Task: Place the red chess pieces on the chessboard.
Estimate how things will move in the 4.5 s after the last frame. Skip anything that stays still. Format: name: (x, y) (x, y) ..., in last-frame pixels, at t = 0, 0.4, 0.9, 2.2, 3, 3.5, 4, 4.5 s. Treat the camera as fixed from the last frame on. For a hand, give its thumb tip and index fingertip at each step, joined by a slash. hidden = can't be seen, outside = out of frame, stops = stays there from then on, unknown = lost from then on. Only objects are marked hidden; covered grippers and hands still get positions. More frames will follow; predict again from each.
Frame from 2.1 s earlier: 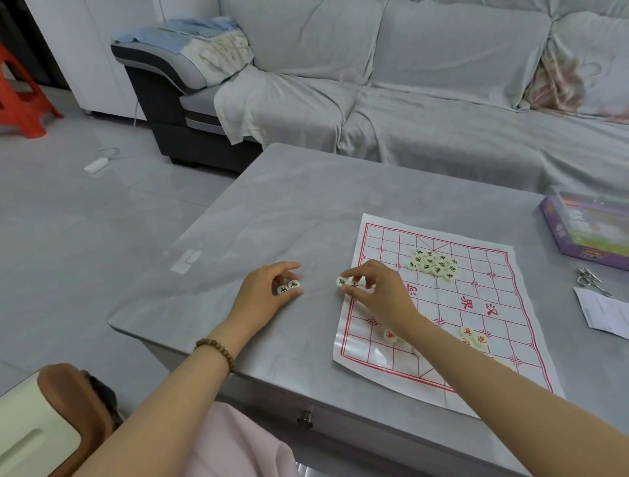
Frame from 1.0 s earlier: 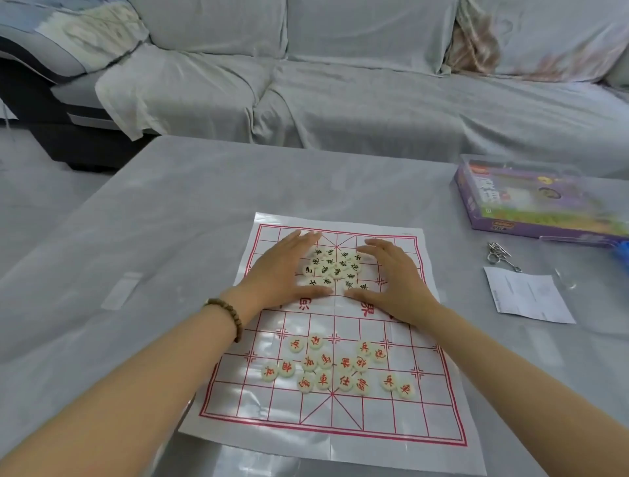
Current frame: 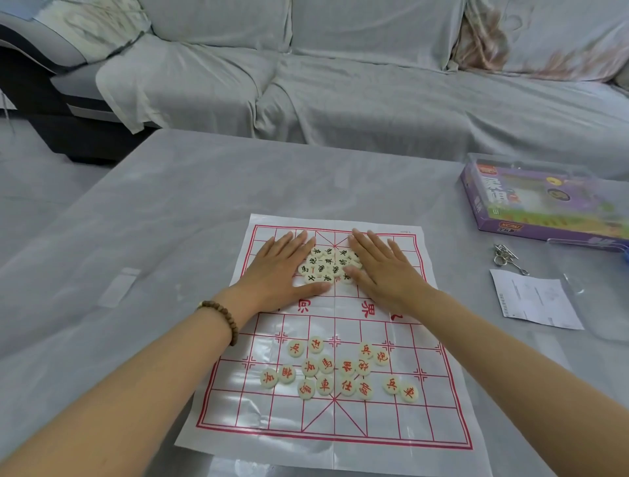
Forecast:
red soldier chess piece: (367, 351) (367, 351) (367, 351) (367, 351) (380, 353) (453, 353) (457, 357) hidden
cluster of black chess pieces: (329, 265) (329, 263) (333, 259) (356, 268) stops
left hand: (331, 285)/(314, 233) (329, 282)/(313, 232) (284, 279)/(287, 243) (308, 325)/(310, 301) (341, 337)/(346, 330) (348, 337)/(355, 332) (347, 335)/(354, 333) (390, 385)/(382, 345)
right hand: (346, 266)/(350, 232) (349, 277)/(344, 240) (317, 298)/(299, 265) (433, 364)/(421, 332) (377, 353)/(377, 343) (453, 346)/(449, 338) (458, 363)/(453, 344) (413, 404)/(412, 371)

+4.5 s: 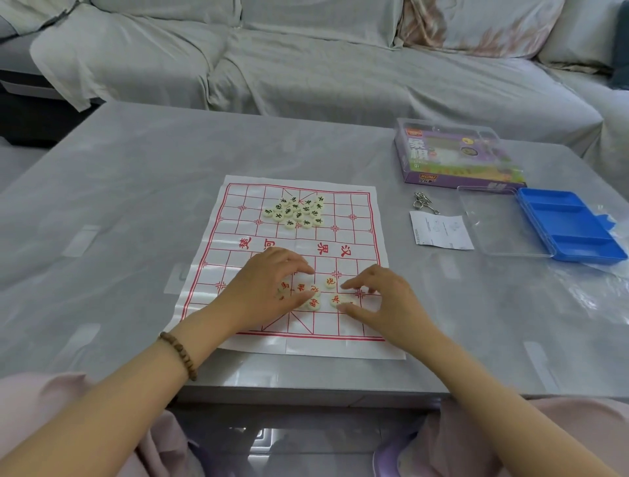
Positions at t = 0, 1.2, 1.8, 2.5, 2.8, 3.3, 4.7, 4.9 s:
red cannon chess piece: (336, 300) (336, 300) (338, 296) (348, 283) (360, 291) hidden (361, 293) (361, 293)
red chariot chess piece: (350, 302) (350, 302) (350, 302) (350, 302) (350, 302) (350, 302) (391, 334) (392, 335)
left hand: (318, 291)/(316, 267) (273, 250)/(280, 231) (303, 281)/(313, 274) (306, 282)/(312, 277) (304, 285)/(313, 278) (308, 286)/(315, 273) (355, 359)/(375, 338) (355, 360)/(375, 337)
right hand: (336, 303)/(338, 284) (334, 273)/(336, 263) (328, 302)/(328, 280) (340, 282)/(339, 267) (355, 290)/(351, 276) (355, 286)/(353, 266) (388, 344)/(384, 329) (388, 344)/(384, 329)

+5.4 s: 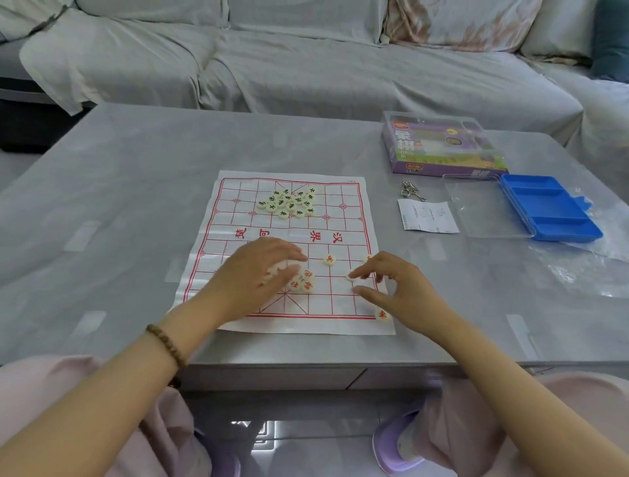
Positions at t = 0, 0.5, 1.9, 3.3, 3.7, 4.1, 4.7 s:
red cannon chess piece: (308, 274) (308, 274) (290, 266) (218, 272) stops
red soldier chess piece: (233, 281) (233, 281) (233, 281) (233, 281) (233, 281) (232, 279) (196, 250)
left hand: (301, 264)/(310, 255) (286, 286)/(292, 247) (228, 278)/(225, 242) (192, 288)/(193, 252) (206, 280)/(209, 244) (243, 279)/(243, 266) (211, 248)/(194, 246)
right hand: (353, 287)/(348, 275) (313, 293)/(303, 266) (281, 270)/(285, 255) (205, 267)/(215, 256) (271, 224)/(277, 218) (290, 255)/(292, 251) (233, 248)/(232, 244)

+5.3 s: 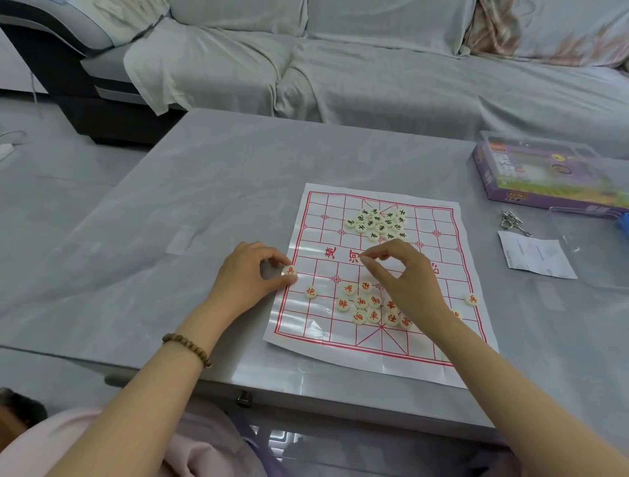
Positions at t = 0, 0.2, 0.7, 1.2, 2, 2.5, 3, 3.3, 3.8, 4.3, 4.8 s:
red soldier chess piece: (350, 289) (350, 289) (350, 287) (337, 279) hidden hidden hidden hidden hidden (337, 280) (337, 280)
red soldier chess piece: (366, 286) (366, 286) (366, 286) (366, 286) (366, 286) (366, 286) (380, 277) (389, 278) (386, 279) (380, 285) (380, 285)
left hand: (298, 274)/(291, 260) (298, 272)/(290, 258) (316, 259)/(322, 262) (311, 258)/(316, 268) (356, 303)/(357, 282) (375, 299)/(369, 283) (396, 282)/(382, 266) (385, 284)/(376, 257) (363, 288)/(365, 266) (362, 325)/(365, 287) (354, 307)/(358, 264)
right hand: (362, 257)/(361, 254) (360, 268)/(358, 261) (340, 282)/(344, 271) (333, 275)/(332, 264) (401, 301)/(397, 294) (412, 292)/(407, 288) (381, 272)/(385, 261) (386, 276)/(388, 270) (381, 280)/(383, 270) (389, 269)/(379, 261) (427, 319)/(419, 294)

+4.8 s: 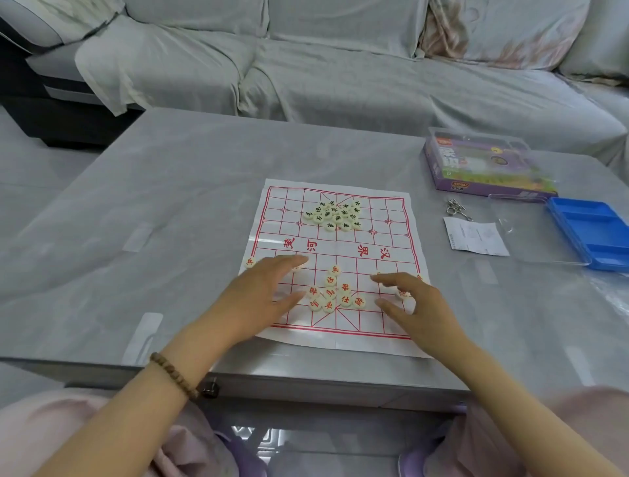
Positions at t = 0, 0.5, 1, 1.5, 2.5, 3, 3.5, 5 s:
red chariot chess piece: (329, 305) (329, 305) (332, 306) (253, 312) hidden hidden hidden (237, 317)
red horse chess piece: (319, 290) (319, 290) (319, 290) (319, 290) (319, 290) (324, 291) (284, 281) (263, 322)
left hand: (308, 290)/(311, 250) (308, 302)/(311, 275) (248, 308)/(249, 269) (234, 326)/(242, 282) (272, 288)/(276, 261) (293, 280)/(297, 264) (279, 281)/(280, 273) (242, 322)/(244, 304)
right hand: (376, 297)/(368, 274) (334, 310)/(334, 295) (323, 310)/(327, 298) (243, 318)/(246, 306) (333, 296)/(330, 278) (319, 295)/(318, 283) (279, 292)/(281, 272) (255, 326)/(257, 314)

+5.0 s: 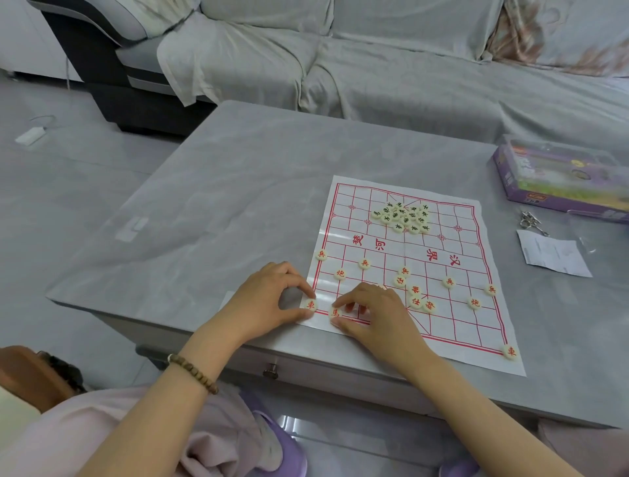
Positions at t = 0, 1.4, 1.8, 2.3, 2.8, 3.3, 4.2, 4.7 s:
red horse chess piece: hidden (438, 331) (467, 339) (486, 345) (491, 347) hidden hidden hidden
red elephant chess piece: (380, 290) (380, 290) (380, 290) (380, 290) (380, 290) (380, 290) (385, 298) (359, 287)
red elephant chess piece: (416, 290) (416, 290) (416, 290) (416, 290) (416, 290) (416, 290) (419, 290) (444, 299)
left hand: (318, 310)/(319, 293) (462, 336)/(442, 319) (487, 346)/(474, 317) (502, 354)/(495, 334) (492, 345)/(483, 319) (396, 298)/(397, 274) (398, 302)/(401, 286) (370, 294)/(371, 274)
right hand: (330, 316)/(330, 305) (515, 281)/(521, 265) (517, 297)/(517, 286) (520, 314)/(516, 303) (510, 315)/(506, 303) (448, 315)/(442, 295) (440, 295)/(414, 276) (450, 313)/(441, 294)

